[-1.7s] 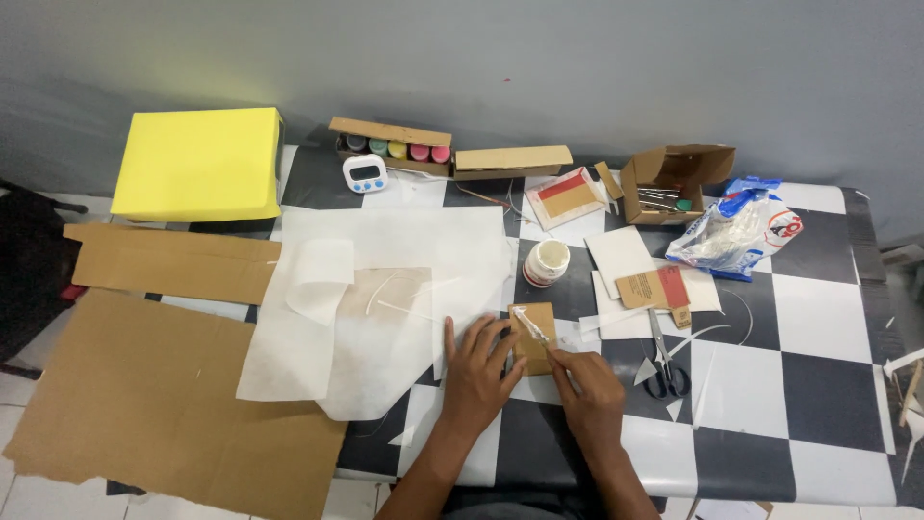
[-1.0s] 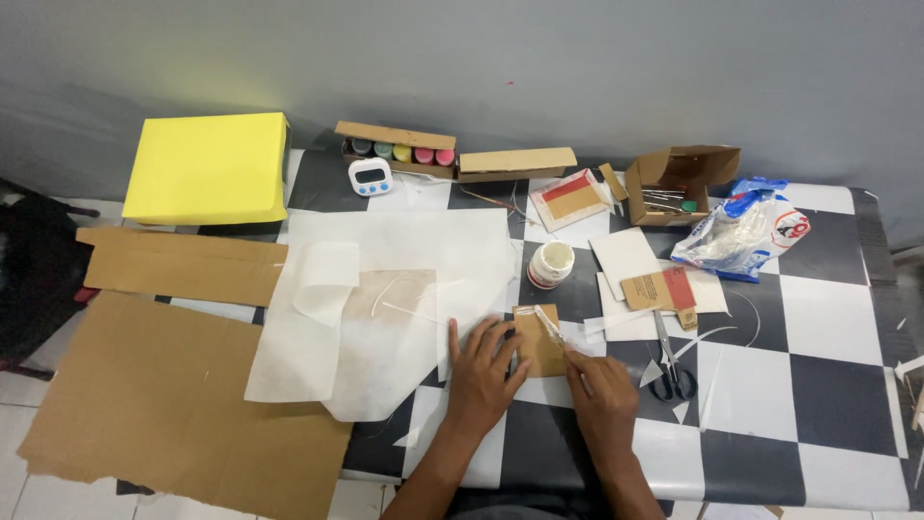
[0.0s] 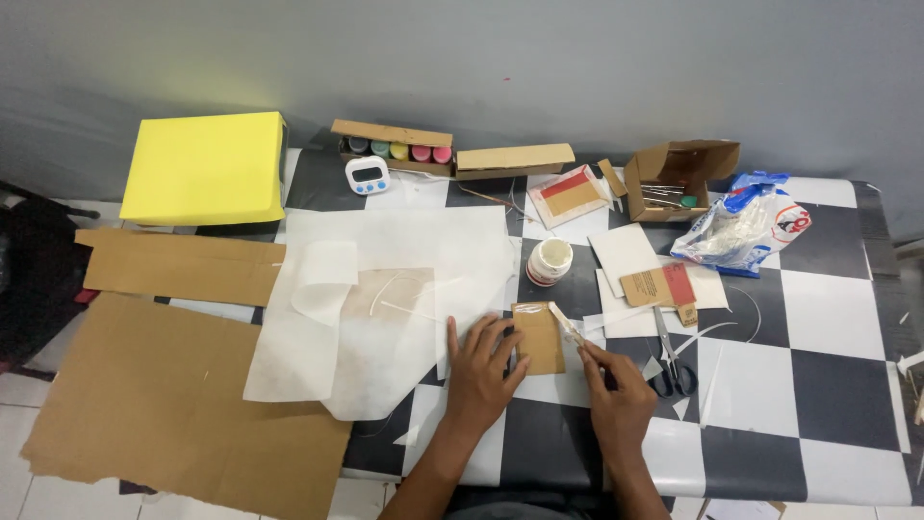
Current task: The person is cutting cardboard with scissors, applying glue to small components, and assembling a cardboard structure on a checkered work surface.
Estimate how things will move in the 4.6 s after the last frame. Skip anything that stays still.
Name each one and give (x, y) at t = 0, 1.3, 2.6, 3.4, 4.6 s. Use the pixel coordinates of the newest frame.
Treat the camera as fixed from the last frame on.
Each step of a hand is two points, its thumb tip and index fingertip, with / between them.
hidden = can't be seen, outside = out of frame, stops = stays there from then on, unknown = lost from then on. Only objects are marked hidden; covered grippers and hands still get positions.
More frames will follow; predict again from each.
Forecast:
small brown cardboard rectangle: (539, 338) (538, 337) (538, 337) (536, 339) (515, 274)
left hand: (525, 355)/(522, 335) (525, 355)/(521, 334) (525, 354)/(521, 333) (521, 356)/(520, 333) (510, 287)/(500, 290)
right hand: (584, 355)/(587, 346) (589, 355)/(591, 342) (588, 352)/(590, 341) (585, 352)/(585, 341) (599, 346)/(604, 326)

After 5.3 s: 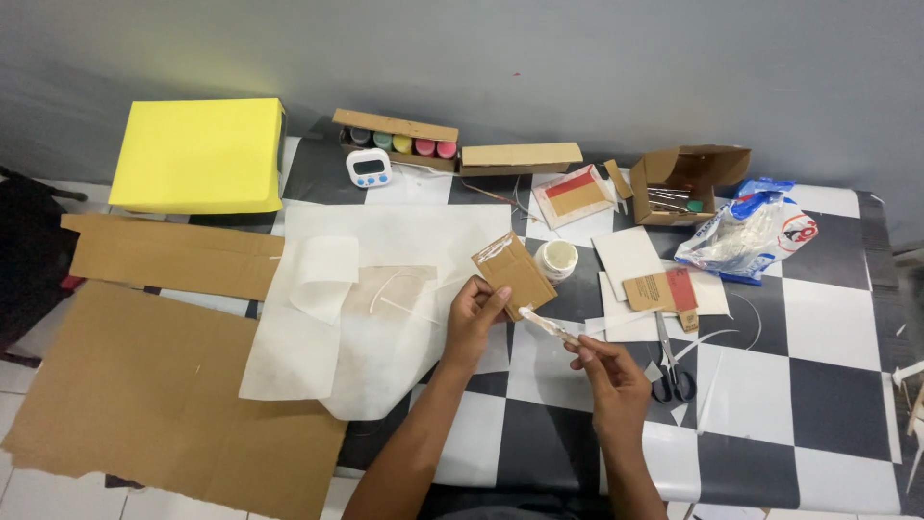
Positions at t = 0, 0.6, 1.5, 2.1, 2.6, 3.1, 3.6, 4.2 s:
wooden glue spreader stick: (552, 328) (546, 332) (547, 338) (555, 333) (558, 329) (576, 322) stops
right hand: (582, 351)/(580, 338) (575, 357)/(573, 344) (572, 365)/(574, 351) (583, 357)/(583, 346) (587, 354)/(585, 343) (602, 345)/(601, 334) (598, 353)/(603, 346) (593, 359)/(599, 354)

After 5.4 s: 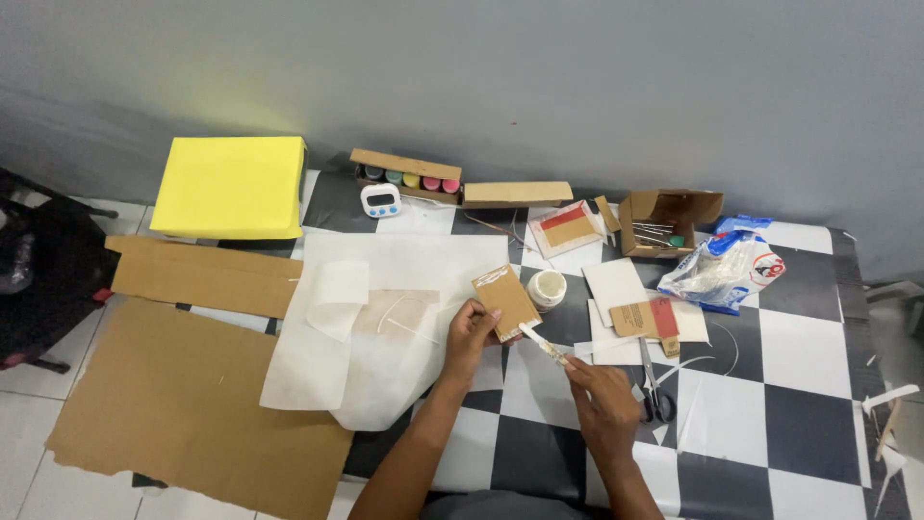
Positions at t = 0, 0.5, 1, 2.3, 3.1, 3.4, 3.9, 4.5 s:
small brown cardboard rectangle: (507, 303) (507, 302) (511, 301) (530, 340) (511, 332) (510, 332) (514, 339) (513, 343)
wooden glue spreader stick: (546, 345) (540, 347) (556, 343) (587, 330) (565, 354) (563, 360) (564, 352) (569, 341)
left hand: (500, 311)/(490, 319) (500, 310)/(490, 318) (502, 312)/(492, 319) (515, 349)/(501, 349) (496, 337)/(482, 342) (496, 335)/(484, 339) (501, 343)/(484, 347) (498, 344)/(483, 349)
right hand: (568, 373)/(566, 370) (564, 375)/(561, 371) (581, 369)/(584, 359) (620, 346)/(622, 341) (597, 378)/(595, 368) (590, 379)/(590, 369) (592, 372)/(591, 364) (597, 360)/(597, 352)

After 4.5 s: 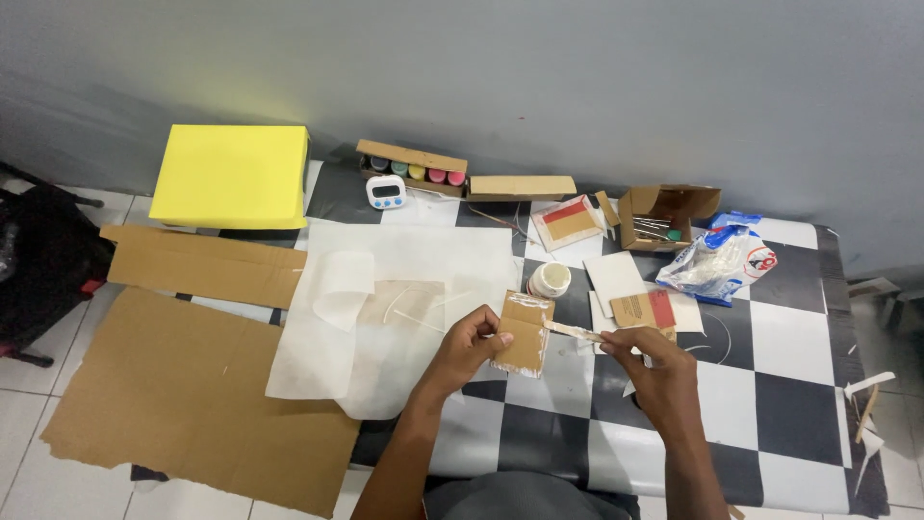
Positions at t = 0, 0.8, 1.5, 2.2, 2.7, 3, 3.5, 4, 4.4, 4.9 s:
small brown cardboard rectangle: (523, 334) (514, 326) (520, 343) (544, 351) (540, 354) (540, 354) (540, 354) (540, 354) (540, 354) (548, 362)
wooden glue spreader stick: (577, 332) (557, 358) (572, 332) (579, 272) hidden hidden hidden (588, 268) (630, 311) (621, 347)
left hand: (508, 335)/(493, 340) (503, 327)/(492, 330) (511, 341)/(498, 343) (529, 336)/(515, 318) (559, 301)/(542, 260) (558, 302)/(545, 262) (557, 303)/(544, 261) (555, 306)/(541, 259) (529, 307)/(521, 292) (534, 357)/(533, 348)
right hand: (605, 350)/(605, 342) (589, 366)/(582, 358) (594, 342)/(594, 335) (585, 276)/(582, 272) (566, 269)/(561, 274) (564, 271)/(557, 274) (560, 269)/(556, 273) (609, 268)/(609, 266) (671, 316)/(667, 313) (662, 353)/(654, 345)

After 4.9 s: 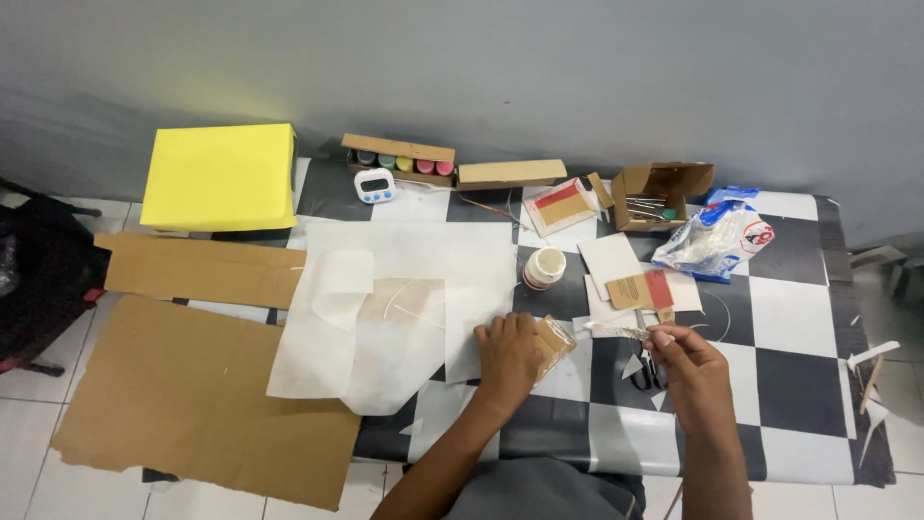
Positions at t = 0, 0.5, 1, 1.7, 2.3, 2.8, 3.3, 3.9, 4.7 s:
wooden glue spreader stick: (618, 331) (606, 337) (573, 335) (585, 333) (567, 342) (559, 345) (565, 362) (563, 348) (579, 349)
left hand: (532, 345)/(531, 336) (539, 363)/(534, 340) (510, 354)/(529, 349) (507, 365)/(528, 353) stops
right hand: (659, 335)/(651, 327) (641, 343)/(635, 336) (596, 342)/(594, 337) (602, 345)/(605, 331) (589, 357)/(588, 348) (581, 358)/(578, 351) (588, 391)/(584, 381) (580, 372)/(582, 360) (594, 377)/(595, 364)

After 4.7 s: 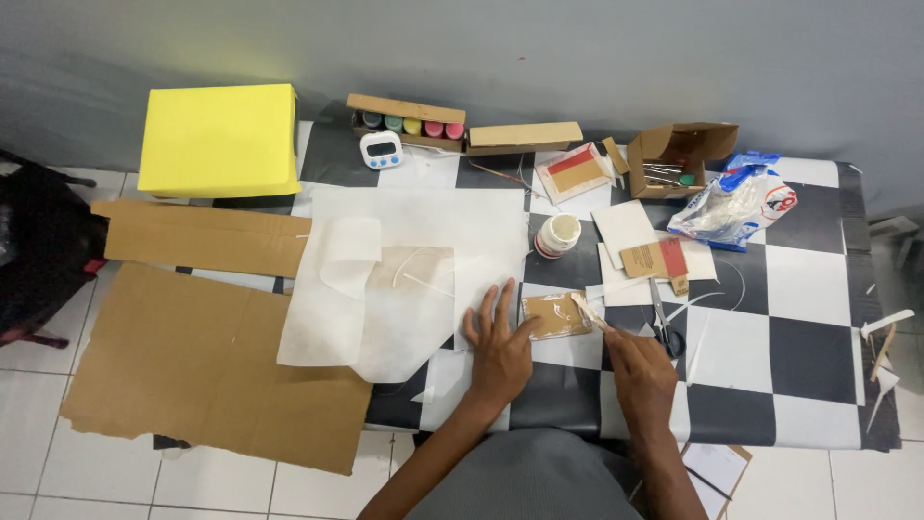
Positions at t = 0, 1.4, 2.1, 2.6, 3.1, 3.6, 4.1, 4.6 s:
wooden glue spreader stick: (592, 315) (592, 313) (587, 320) (582, 317) (555, 321) (560, 321) (563, 324) (580, 330)
right hand: (607, 342)/(608, 329) (608, 336)/(604, 335) (601, 345)/(602, 339) (591, 339)/(591, 345) (565, 347)/(565, 348) (572, 345)/(573, 348) (578, 345)/(576, 352) (597, 362)/(596, 355)

